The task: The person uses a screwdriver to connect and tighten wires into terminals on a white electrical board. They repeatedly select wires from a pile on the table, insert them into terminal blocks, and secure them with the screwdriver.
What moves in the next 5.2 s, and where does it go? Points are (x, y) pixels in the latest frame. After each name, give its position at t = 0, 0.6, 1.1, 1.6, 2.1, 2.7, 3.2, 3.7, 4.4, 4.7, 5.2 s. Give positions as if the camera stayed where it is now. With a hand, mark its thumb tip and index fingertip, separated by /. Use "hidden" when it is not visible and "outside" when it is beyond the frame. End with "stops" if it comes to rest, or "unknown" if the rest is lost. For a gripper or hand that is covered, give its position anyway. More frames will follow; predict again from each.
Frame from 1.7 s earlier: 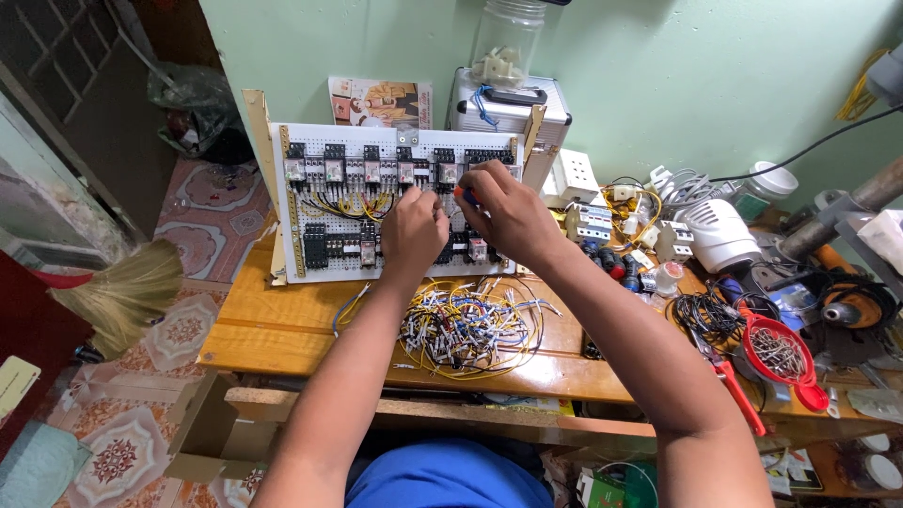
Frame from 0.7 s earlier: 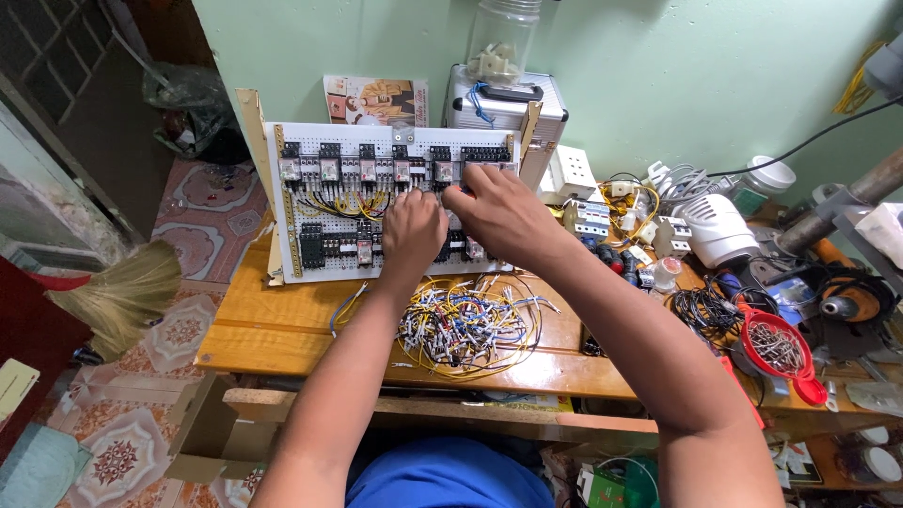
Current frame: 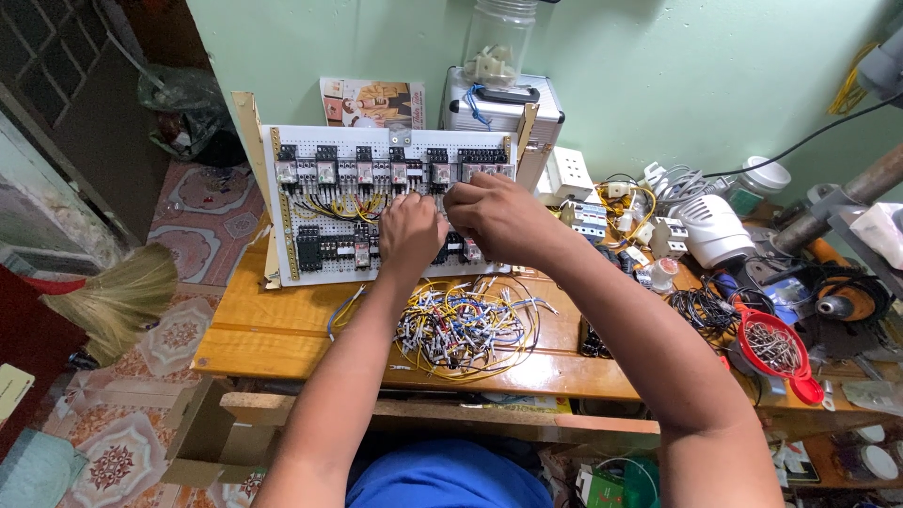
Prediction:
short yellow wire: hidden hidden hidden hidden (433, 277) (428, 201) hidden hidden (428, 204) (427, 205) hidden
left hand: (436, 218)/(429, 220) (442, 219)/(436, 219) (465, 243)/(457, 242) (439, 321)/(425, 324) (433, 279)/(423, 275) (432, 207)/(420, 224) (425, 207)/(421, 224) (423, 206)/(420, 221) (422, 204)/(417, 218) stops
right hand: (461, 222)/(457, 230) (457, 205)/(454, 196) (454, 204)/(451, 192) (453, 202)/(450, 189) (458, 205)/(447, 195) (456, 204)/(459, 200) (455, 202)/(459, 198) (459, 204)/(457, 199) (444, 202)/(431, 189) (444, 200)/(424, 186) (438, 209)/(428, 200)

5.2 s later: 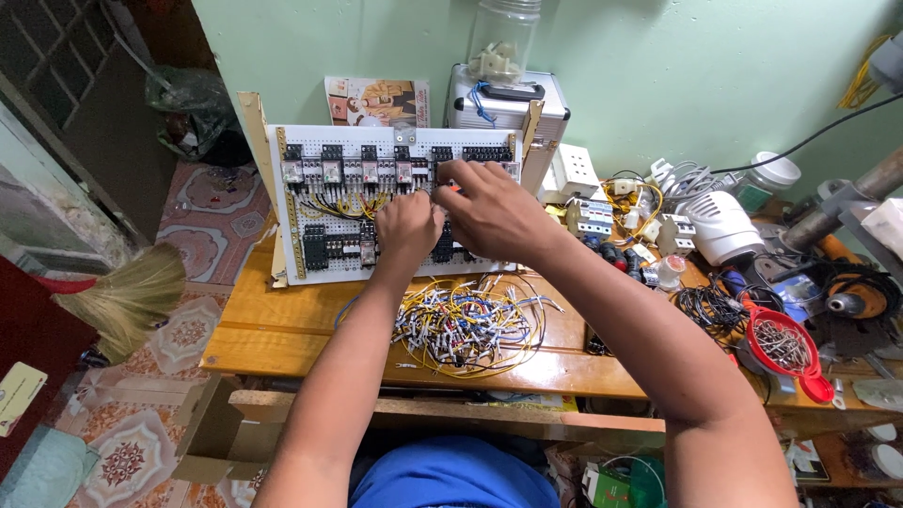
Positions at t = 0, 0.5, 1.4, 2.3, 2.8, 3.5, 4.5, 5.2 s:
right hand: (449, 209)/(438, 200) (462, 204)/(451, 196) (465, 205)/(466, 198) (457, 213)/(462, 185) (454, 206)/(455, 196) (457, 196)/(457, 183) (443, 212)/(439, 204) (460, 212)/(440, 202)

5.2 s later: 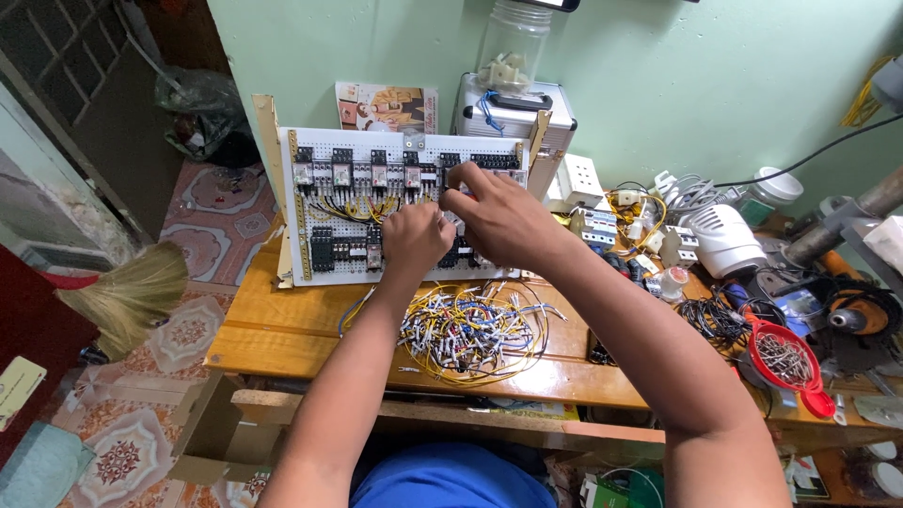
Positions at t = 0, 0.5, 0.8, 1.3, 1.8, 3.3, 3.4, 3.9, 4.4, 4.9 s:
blue and orange screwdriver: (463, 190) hidden hidden hidden hidden (452, 199) (455, 197) (452, 191) (443, 186) (439, 184)
left hand: (436, 219)/(431, 232) (459, 232)/(451, 239) (465, 251)/(462, 237) (642, 494)/(640, 469) (637, 423)/(644, 398) (436, 211)/(426, 208) (439, 212)/(425, 209) (433, 209)/(424, 220) stops
right hand: (467, 215)/(446, 205) (466, 212)/(454, 203) (458, 208)/(452, 199) (438, 201)/(459, 187) (469, 202)/(442, 180) (451, 209)/(460, 203) (453, 203)/(461, 195) (450, 190)/(450, 180) (433, 198)/(446, 178) (442, 182)/(436, 167)

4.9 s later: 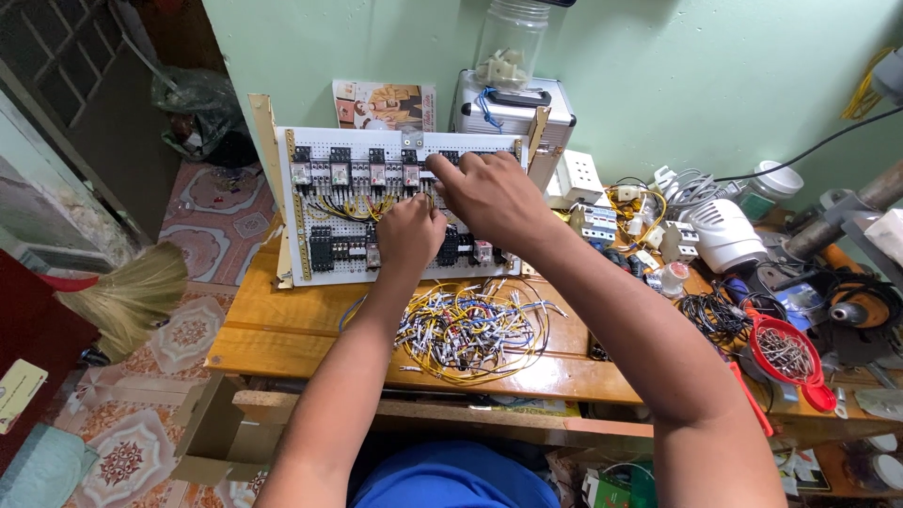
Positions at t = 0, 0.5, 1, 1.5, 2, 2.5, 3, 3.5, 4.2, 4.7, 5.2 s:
left hand: (433, 212)/(425, 219) (436, 219)/(427, 231) (461, 284)/(452, 288) (451, 300)/(440, 308) (426, 211)/(423, 206) (431, 214)/(422, 209) (429, 212)/(425, 223) stops
right hand: (442, 183)/(436, 167) (452, 197)/(439, 183) (443, 190)/(437, 168) (455, 203)/(428, 184) (445, 198)/(442, 175) (462, 205)/(439, 190) (448, 195)/(445, 188) (444, 185)/(455, 186) (444, 181)/(453, 183) (440, 198)/(438, 195) (442, 190)/(432, 182)

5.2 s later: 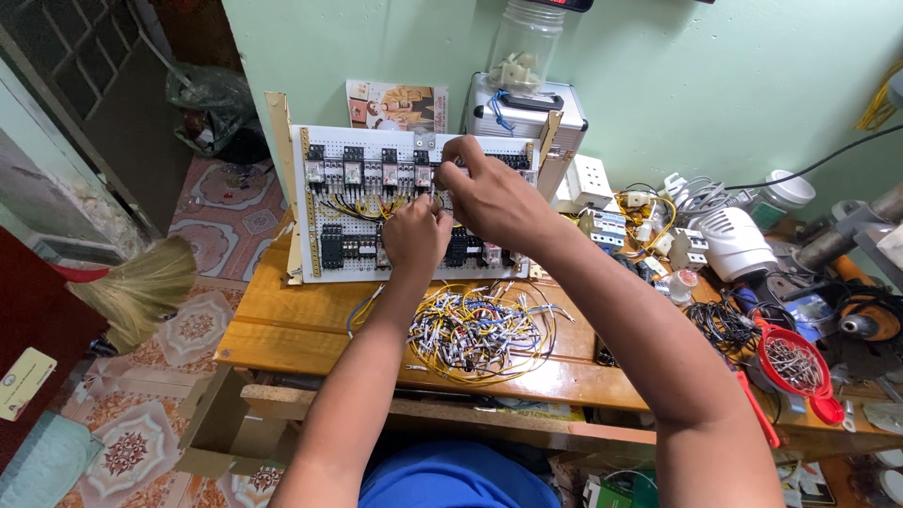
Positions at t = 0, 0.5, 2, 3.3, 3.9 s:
left hand: (438, 215)/(433, 221) (436, 218)/(432, 229) (440, 284)/(431, 287) (440, 211)/(430, 211) (434, 211)/(431, 219)
right hand: (454, 189)/(444, 181) (452, 195)/(443, 183) (465, 206)/(451, 191) (460, 194)/(462, 187) (457, 192)/(462, 191)

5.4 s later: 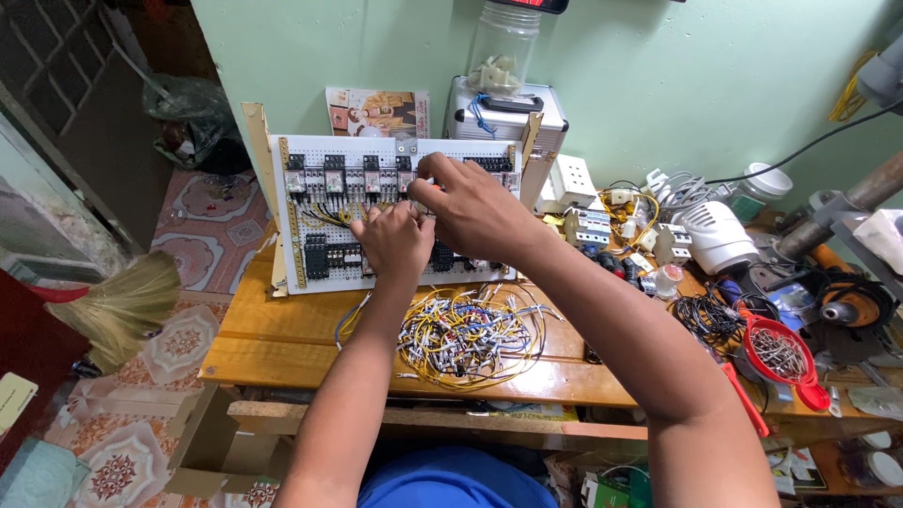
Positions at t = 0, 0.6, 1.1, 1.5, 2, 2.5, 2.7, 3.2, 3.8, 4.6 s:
blue and orange screwdriver: hidden hidden hidden hidden hidden (423, 175) (423, 175) (429, 194) (428, 200) hidden
left hand: (419, 218)/(414, 222) (426, 230)/(422, 236) (399, 331)/(394, 331) (395, 329)/(388, 333) (399, 327)/(390, 332) (396, 327)/(388, 328) (394, 324)/(387, 329) (380, 313)/(379, 317) (416, 224)/(406, 220) (403, 210)/(405, 216)
right hand: (440, 208)/(419, 193) (442, 197)/(419, 183) (428, 198)/(416, 170) (434, 201)/(419, 184) (424, 203)/(423, 181) (439, 193)/(428, 171) (442, 195)/(426, 177) (438, 197)/(437, 187) (431, 202)/(433, 192) (409, 209)/(417, 195)

